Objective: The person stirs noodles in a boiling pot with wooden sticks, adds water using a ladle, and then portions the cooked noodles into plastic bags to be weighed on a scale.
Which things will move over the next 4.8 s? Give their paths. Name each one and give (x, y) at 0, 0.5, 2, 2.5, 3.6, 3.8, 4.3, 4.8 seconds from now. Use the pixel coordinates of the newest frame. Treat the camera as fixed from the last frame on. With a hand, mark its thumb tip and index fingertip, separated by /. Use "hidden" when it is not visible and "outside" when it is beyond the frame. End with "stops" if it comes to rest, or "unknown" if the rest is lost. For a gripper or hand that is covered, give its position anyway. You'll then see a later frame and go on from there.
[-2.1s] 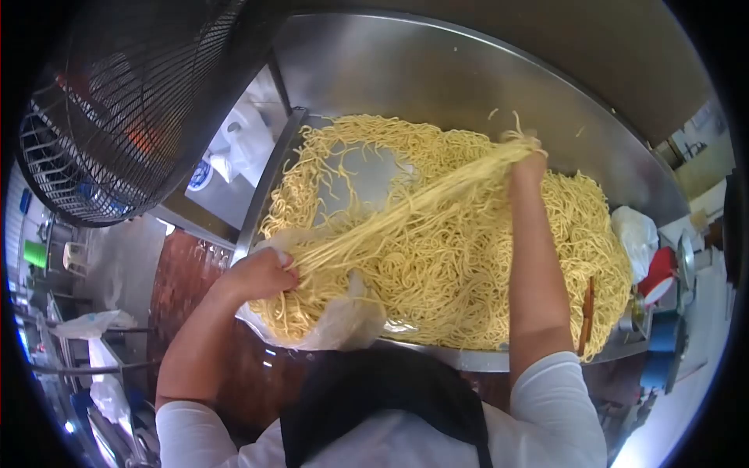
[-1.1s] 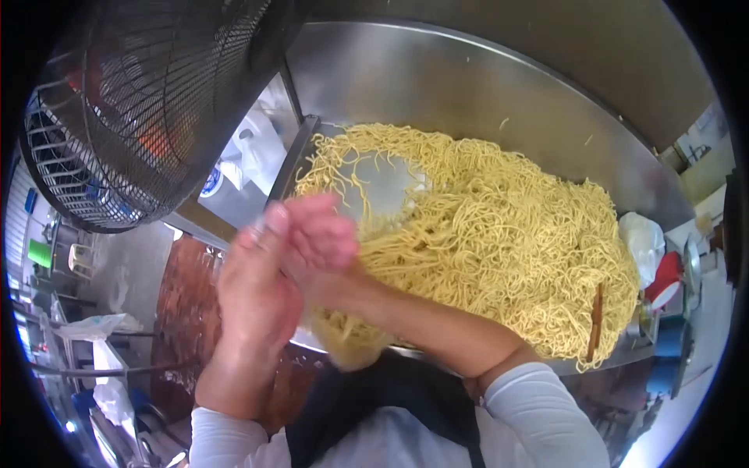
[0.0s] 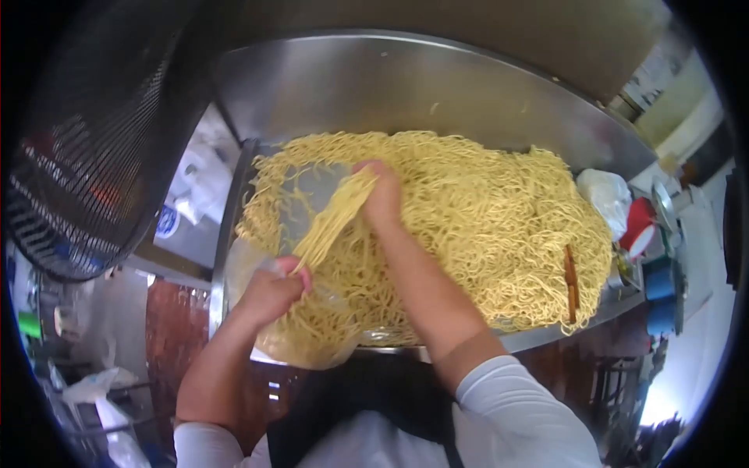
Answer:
clear plastic bag of noodles: (302, 316) (279, 313) (271, 313) (281, 317) (309, 318) (309, 318) (402, 329) (347, 318)
bunch of yellow noodles: (339, 213) (456, 144) hidden hidden hidden hidden hidden hidden
small clump of noodle strands: hidden hidden (312, 284) (393, 159) (471, 255) (633, 299) (675, 334) hidden
left hand: (298, 284)/(303, 283) (240, 323)/(238, 320) (240, 337)/(254, 318) (277, 302)/(282, 273) (295, 296)/(293, 290) (282, 305)/(278, 305) (420, 309)/(404, 311) (353, 364)/(329, 363)
right hand: (361, 172)/(354, 170) (442, 161)/(446, 155) (318, 290)/(325, 287) (455, 117)/(425, 119) (477, 282)/(470, 280) (636, 296)/(630, 290) (680, 325)/(676, 324) (661, 293)/(662, 291)

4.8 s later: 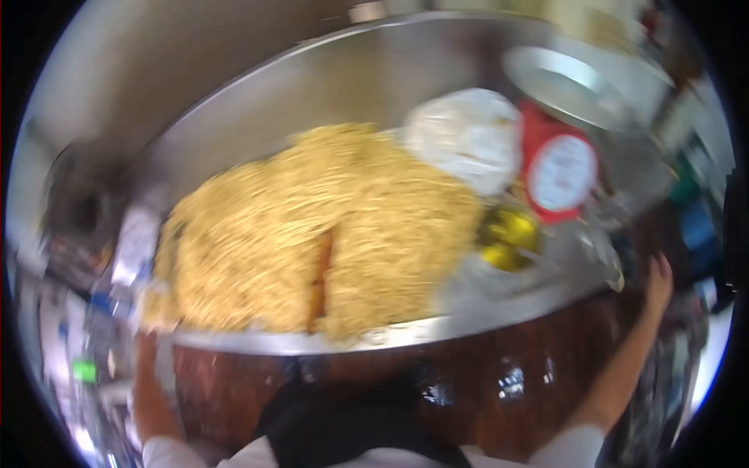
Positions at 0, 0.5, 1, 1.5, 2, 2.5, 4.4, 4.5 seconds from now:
clear plastic bag of noodles: (156, 307) (143, 305) (135, 303) (136, 302) (149, 306) (130, 304) (604, 46) (612, 48)
left hand: (154, 329)/(149, 328) (149, 310)/(133, 303) (104, 298)/(109, 293) (137, 291)/(139, 283) (138, 312)/(138, 314) (111, 299)/(117, 294) unknown
right hand: (650, 260)/(657, 251) (326, 233)/(350, 181) (170, 309)/(164, 285) (134, 280)/(141, 278) (172, 225)/(183, 233) (146, 287)/(157, 278) (669, 281)/(664, 270) (673, 268)/(668, 258)

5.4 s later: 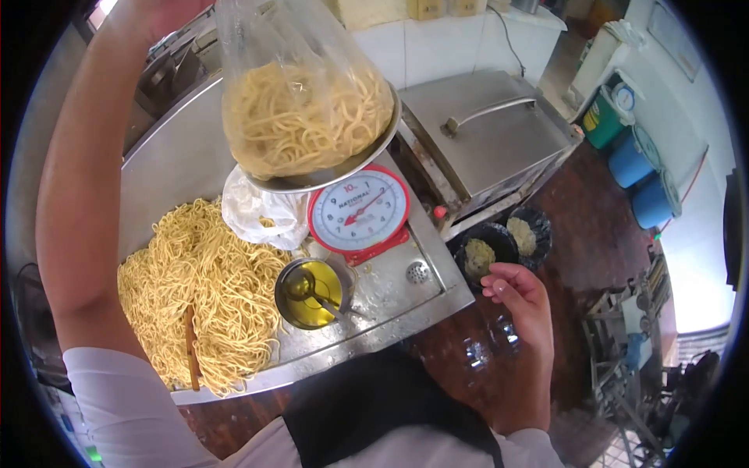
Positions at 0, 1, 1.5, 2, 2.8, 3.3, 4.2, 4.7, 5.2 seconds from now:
clear plastic bag of noodles: (307, 108) (296, 125) (258, 119) (284, 115) (295, 126) (243, 110) (219, 138) (210, 149) (210, 149)
handful of yellow noodles: hidden (261, 71) outside (90, 32) (133, 86) (82, 39) (73, 176) (81, 213) (50, 259)
right hand: (497, 282)/(493, 266) (275, 52)/(275, 55) outside (237, 34)/(261, 44) (238, 94)/(243, 66) outside unknown

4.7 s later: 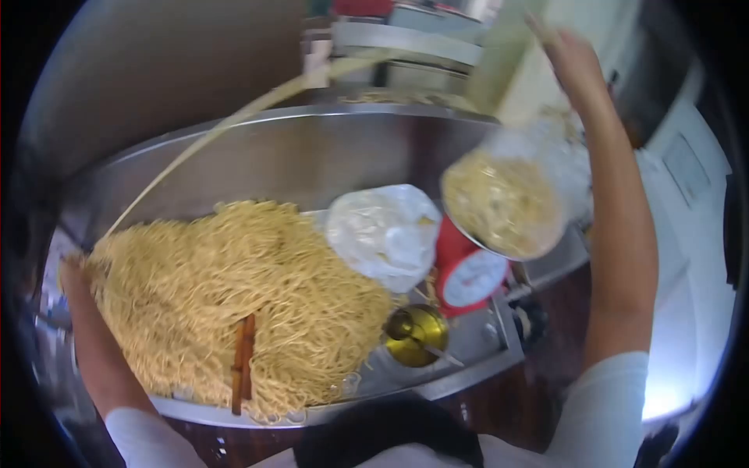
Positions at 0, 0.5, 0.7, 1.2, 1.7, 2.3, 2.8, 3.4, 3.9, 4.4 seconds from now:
clear plastic bag of noodles: (509, 199) (509, 199) (509, 199) (519, 204) (532, 190) (550, 214) (568, 216) (512, 202) (512, 202) (541, 215)
handful of yellow noodles: (199, 140) (161, 173) (276, 183) (126, 263) hidden hidden hidden hidden hidden hidden
few yellow noodle strands: hidden hidden hidden hidden hidden (539, 173) (596, 94) (99, 86) hidden hidden
left hand: (86, 261)/(76, 257) (108, 162)/(172, 130) (272, 173)/(277, 163) (115, 263)/(108, 236) (580, 231)/(563, 213) (532, 185)/(528, 171) (593, 94)/(595, 111) unknown
right hand: (532, 35)/(535, 52) (154, 47)/(210, 26) (176, 136)/(213, 107) (572, 146)/(574, 147) (537, 133)/(524, 135) (546, 168)/(542, 162) (615, 98)/(600, 94) (553, 165)/(558, 168) (557, 180)/(564, 171) (569, 184)/(563, 177)

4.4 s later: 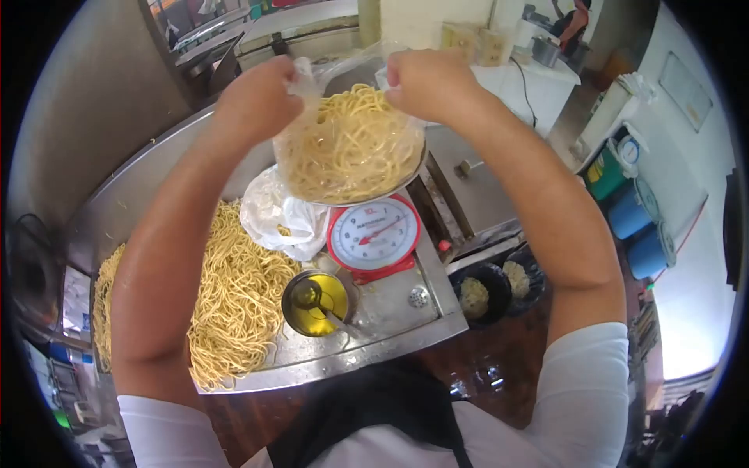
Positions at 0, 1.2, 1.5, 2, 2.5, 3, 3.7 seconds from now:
clear plastic bag of noodles: (349, 140) (174, 177) (120, 364) (237, 375) (257, 365) (250, 364) (247, 371)
left hand: (296, 94)/(286, 75) (205, 173)/(155, 107) (140, 291)/(118, 202) (213, 346)/(210, 333) (223, 365)/(212, 353) (212, 340)/(218, 335) (233, 351)/(225, 336)

